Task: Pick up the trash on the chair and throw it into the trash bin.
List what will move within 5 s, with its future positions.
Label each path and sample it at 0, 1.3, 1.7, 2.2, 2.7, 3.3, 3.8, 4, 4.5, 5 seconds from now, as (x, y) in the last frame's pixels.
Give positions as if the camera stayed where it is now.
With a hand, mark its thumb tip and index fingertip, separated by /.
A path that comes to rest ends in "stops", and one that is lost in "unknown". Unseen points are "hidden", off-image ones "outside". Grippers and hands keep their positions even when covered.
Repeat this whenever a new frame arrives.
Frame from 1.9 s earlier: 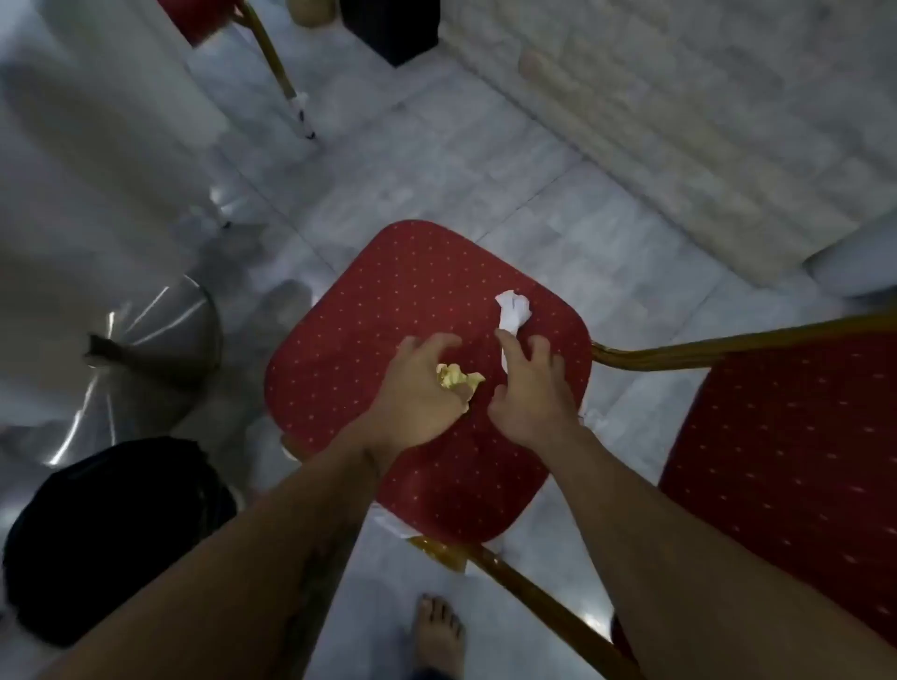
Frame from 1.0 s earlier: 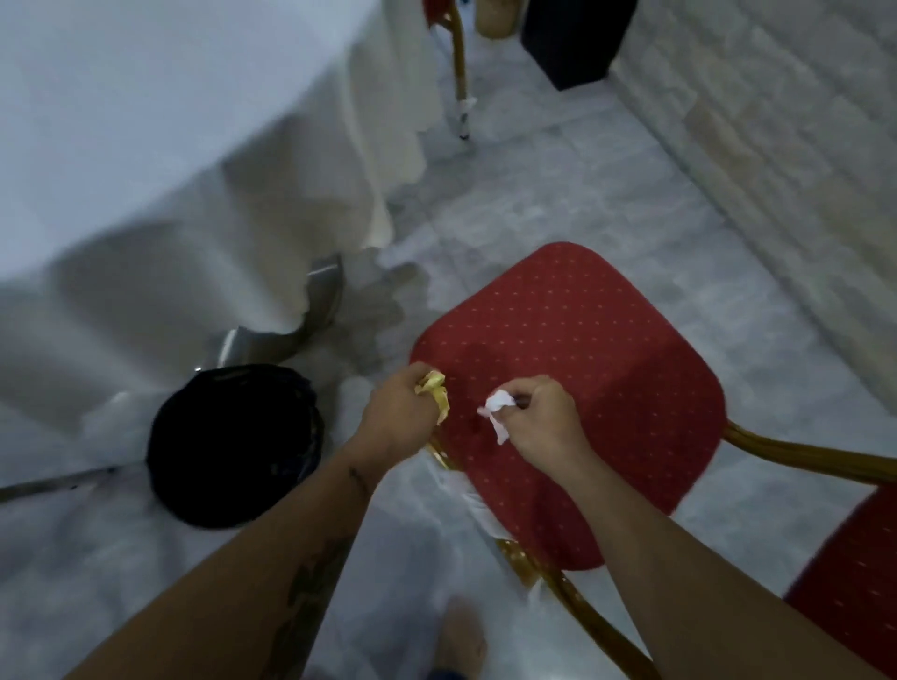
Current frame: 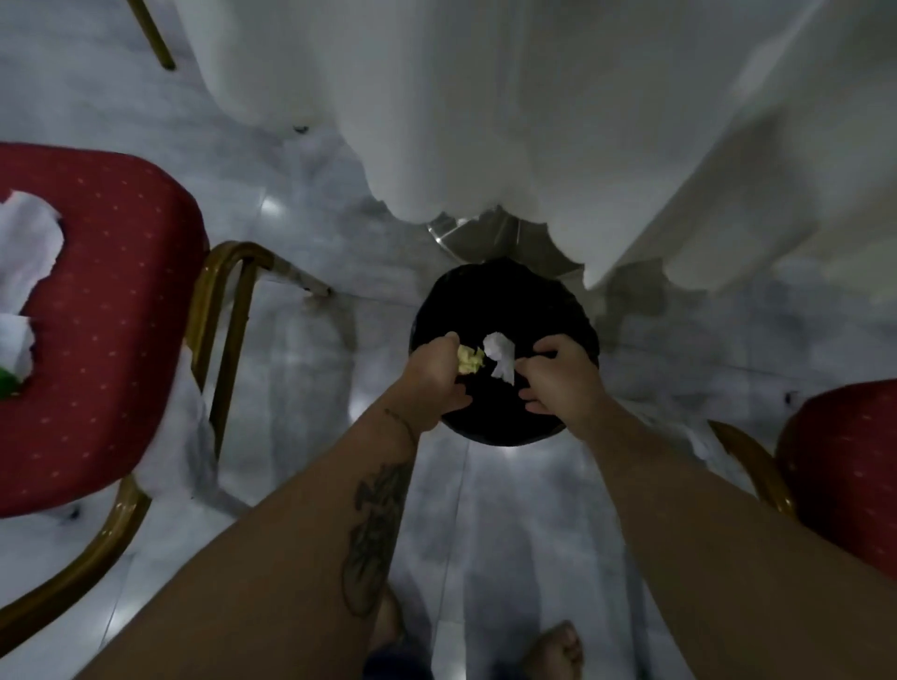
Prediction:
crumpled yellow paper: (469, 359) hidden hidden hidden hidden hidden hidden (466, 386) stops
small white tissue: (500, 355) hidden hidden (474, 359) (474, 359) (474, 359) (474, 359) (474, 359) hidden hidden
clear plastic bottle with green cap: (6, 379) outside outside outside outside (252, 331) (460, 381) (514, 399) stops
large white paper napkin: (24, 259) (24, 259) (7, 288) (14, 293) (23, 305) (315, 365) (512, 390) (523, 350) (509, 376) (509, 376)
left hand: (456, 345)/(457, 347) outside outside outside outside (247, 353)/(231, 288) (458, 350)/(438, 361) (470, 343)/(429, 343) (423, 371)/(419, 369) unknown
right hand: (517, 359)/(530, 346) outside outside outside/(6, 306) outside (334, 370)/(303, 369) (533, 398)/(535, 395) (537, 381)/(539, 376) (551, 382)/(541, 377) unknown

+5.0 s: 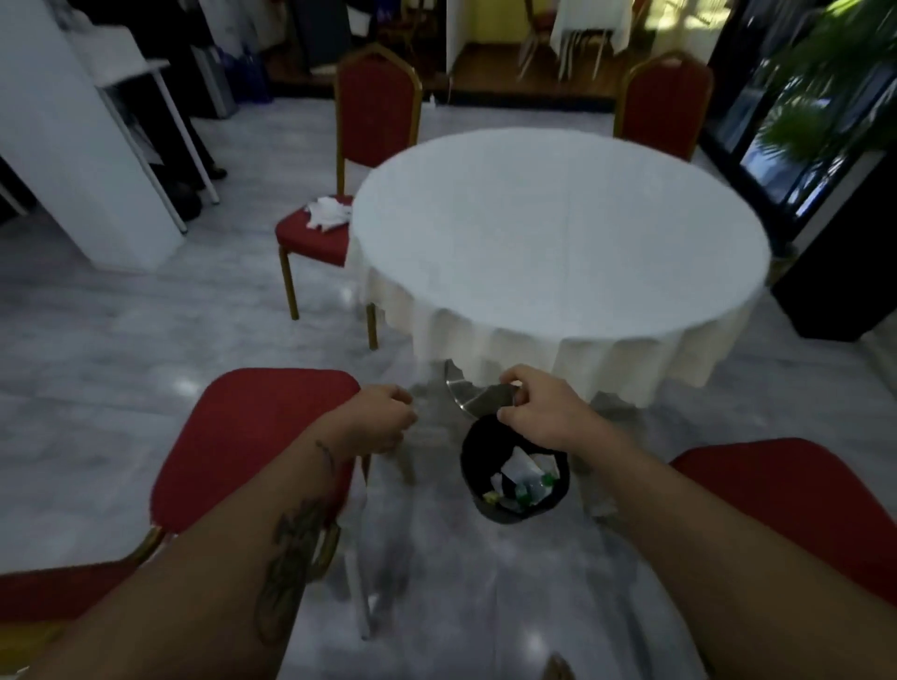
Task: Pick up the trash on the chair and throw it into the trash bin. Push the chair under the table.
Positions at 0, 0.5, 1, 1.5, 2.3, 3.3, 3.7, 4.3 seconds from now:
red chair with gold frame: (252, 456) (252, 456) (223, 475) (239, 473) (292, 435) (368, 399) (368, 380) (380, 371)
left hand: (413, 418)/(413, 405) outside outside outside outside (101, 402)/(89, 378) (100, 328)/(101, 309) (133, 290)/(133, 273)
right hand: (500, 410)/(499, 381) (88, 647)/(131, 511) outside outside/(50, 614) (29, 592)/(39, 569) (228, 467)/(248, 456) (191, 407)/(214, 399) (210, 368)/(217, 360)

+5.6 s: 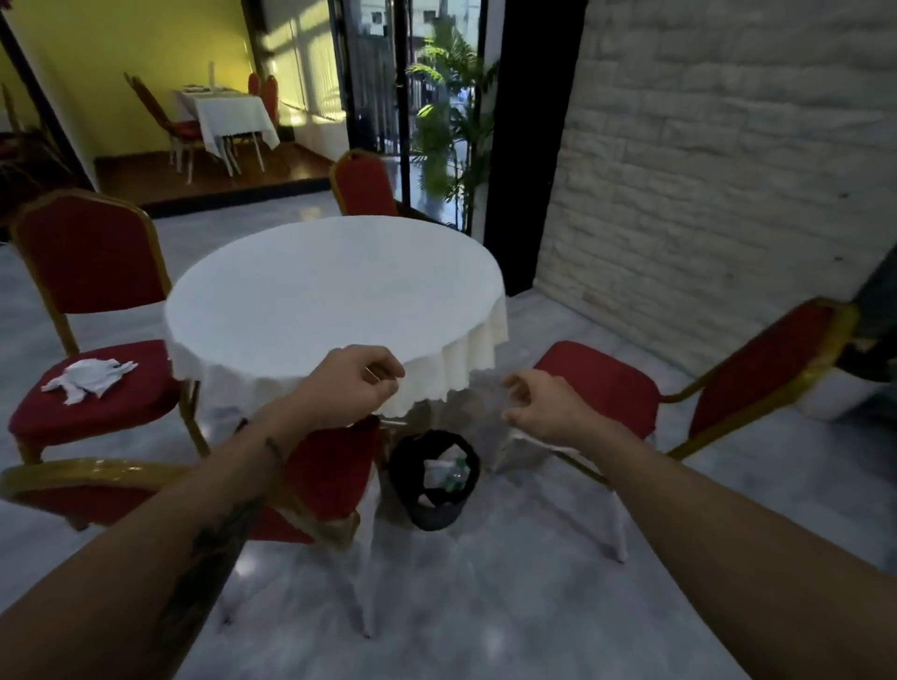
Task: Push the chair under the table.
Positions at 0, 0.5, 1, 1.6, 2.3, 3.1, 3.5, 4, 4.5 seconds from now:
red chair with gold frame: (617, 400) (617, 400) (603, 401) (597, 398) (567, 388) (522, 375) (504, 373) (494, 367) (487, 367)
left hand: (394, 384)/(401, 382) (762, 351)/(762, 326) (853, 355)/(829, 332) (858, 357)/(832, 336) (783, 333)/(767, 327) (702, 307)/(685, 300) (673, 294)/(660, 288) (645, 285)/(635, 279) (637, 281)/(629, 274)
right hand: (500, 417)/(503, 391) (851, 366)/(831, 335) outside/(873, 306) (847, 323)/(839, 310) (791, 304)/(786, 303) (702, 276)/(699, 275) (670, 263)/(667, 261) (642, 250)/(636, 252) (631, 250)/(630, 247)

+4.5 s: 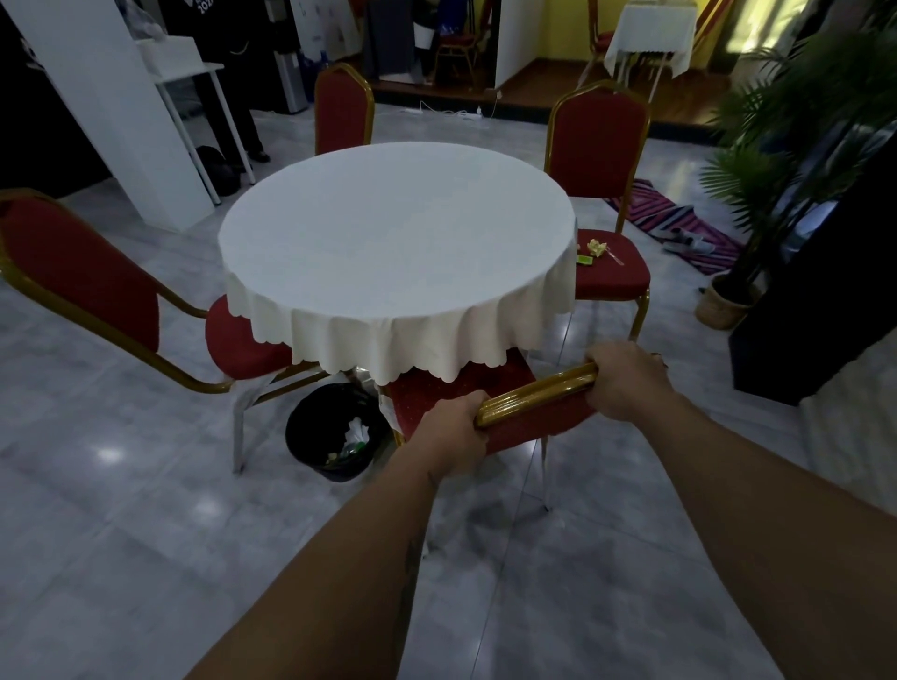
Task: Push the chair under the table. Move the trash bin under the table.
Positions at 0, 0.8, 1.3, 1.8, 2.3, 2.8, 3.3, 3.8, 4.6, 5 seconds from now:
red chair with gold frame: (469, 398) (474, 414) (475, 423) stops
black lined trash bin: (338, 430) (338, 430) (338, 430) (338, 430) (338, 430) (324, 430) (235, 396) outside outside outside
left hand: (482, 434)/(496, 417) (355, 445)/(371, 429) (159, 423)/(181, 413) (188, 399)/(203, 394) (282, 421)/(275, 421) (278, 446)/(283, 447) (169, 416)/(179, 416) outside outside outside
right hand: (597, 397)/(588, 388) (484, 429)/(473, 398) (311, 404)/(306, 396) (299, 413)/(310, 415) (346, 431)/(355, 435) (353, 447)/(356, 444) (280, 415)/(279, 411) (65, 428)/(52, 428) outside outside

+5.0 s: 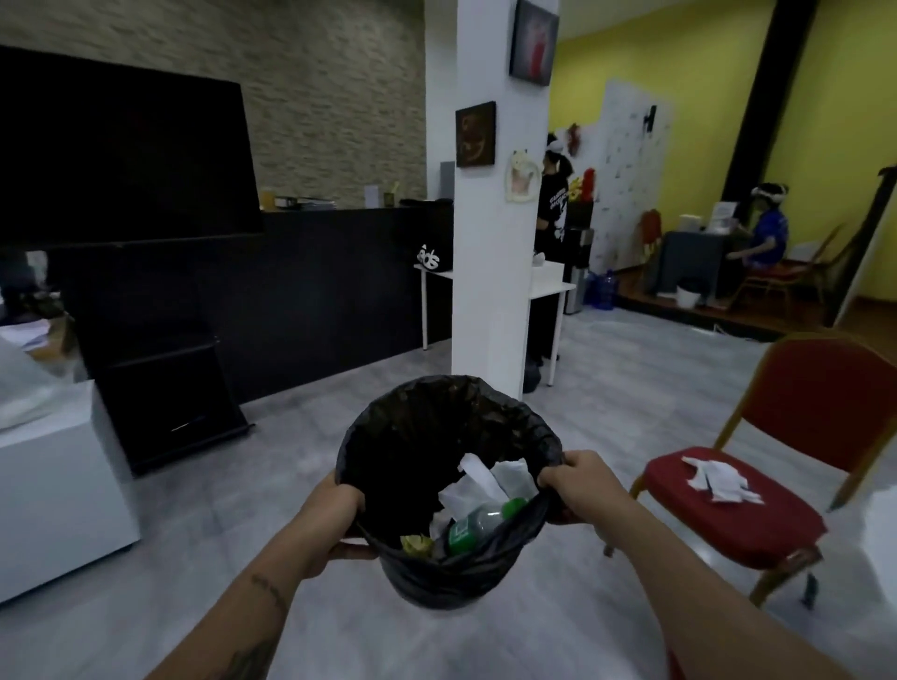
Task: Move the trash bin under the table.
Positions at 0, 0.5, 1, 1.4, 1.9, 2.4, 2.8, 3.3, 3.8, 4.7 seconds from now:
black lined trash bin: (448, 487) (496, 352) (551, 309) (587, 289) (663, 290) (732, 286) (808, 294) outside outside outside
left hand: (364, 514)/(380, 470) (450, 345)/(462, 335) (517, 297)/(527, 292) (556, 282)/(565, 276) (638, 280)/(648, 276) (710, 277)/(723, 273) (786, 284)/(804, 281) outside outside outside
right hand: (544, 480)/(540, 479) (552, 348)/(555, 355) (596, 305)/(599, 306) (619, 295)/(623, 294) (689, 299)/(689, 299) (751, 297)/(750, 296) (821, 306)/(819, 303) outside outside outside

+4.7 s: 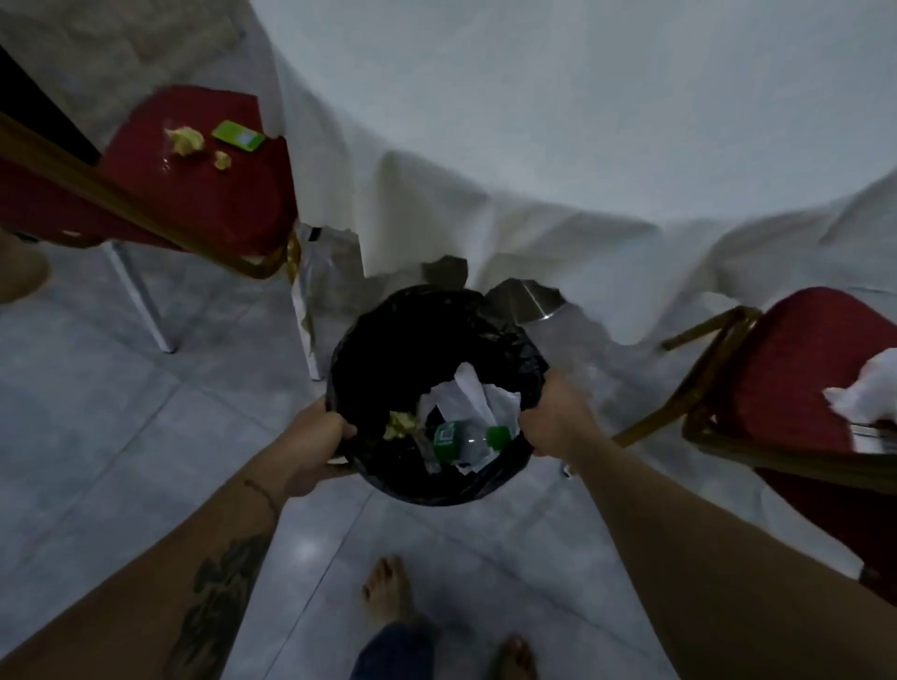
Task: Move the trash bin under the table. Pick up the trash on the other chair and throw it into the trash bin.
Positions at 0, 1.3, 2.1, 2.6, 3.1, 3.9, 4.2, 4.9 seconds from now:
black lined trash bin: (437, 394) (436, 349) (431, 357) stops
crumpled white paper napkin: (868, 391) (868, 391) (868, 391) (868, 391) (868, 391) (862, 400) (858, 414) outside
small black packet with barcode: (875, 439) (875, 439) (875, 439) (875, 439) (875, 439) (885, 446) (894, 452) (895, 333)
left hand: (347, 432)/(359, 394) (385, 373)/(380, 353) (470, 212)/(485, 213) outside outside (881, 439)/(830, 418) (874, 435)/(858, 425) (865, 319)/(882, 319)
right hand: (522, 418)/(531, 400) (471, 379)/(486, 350) (594, 262)/(580, 229) outside outside (878, 406)/(876, 370) (880, 422)/(872, 397) outside

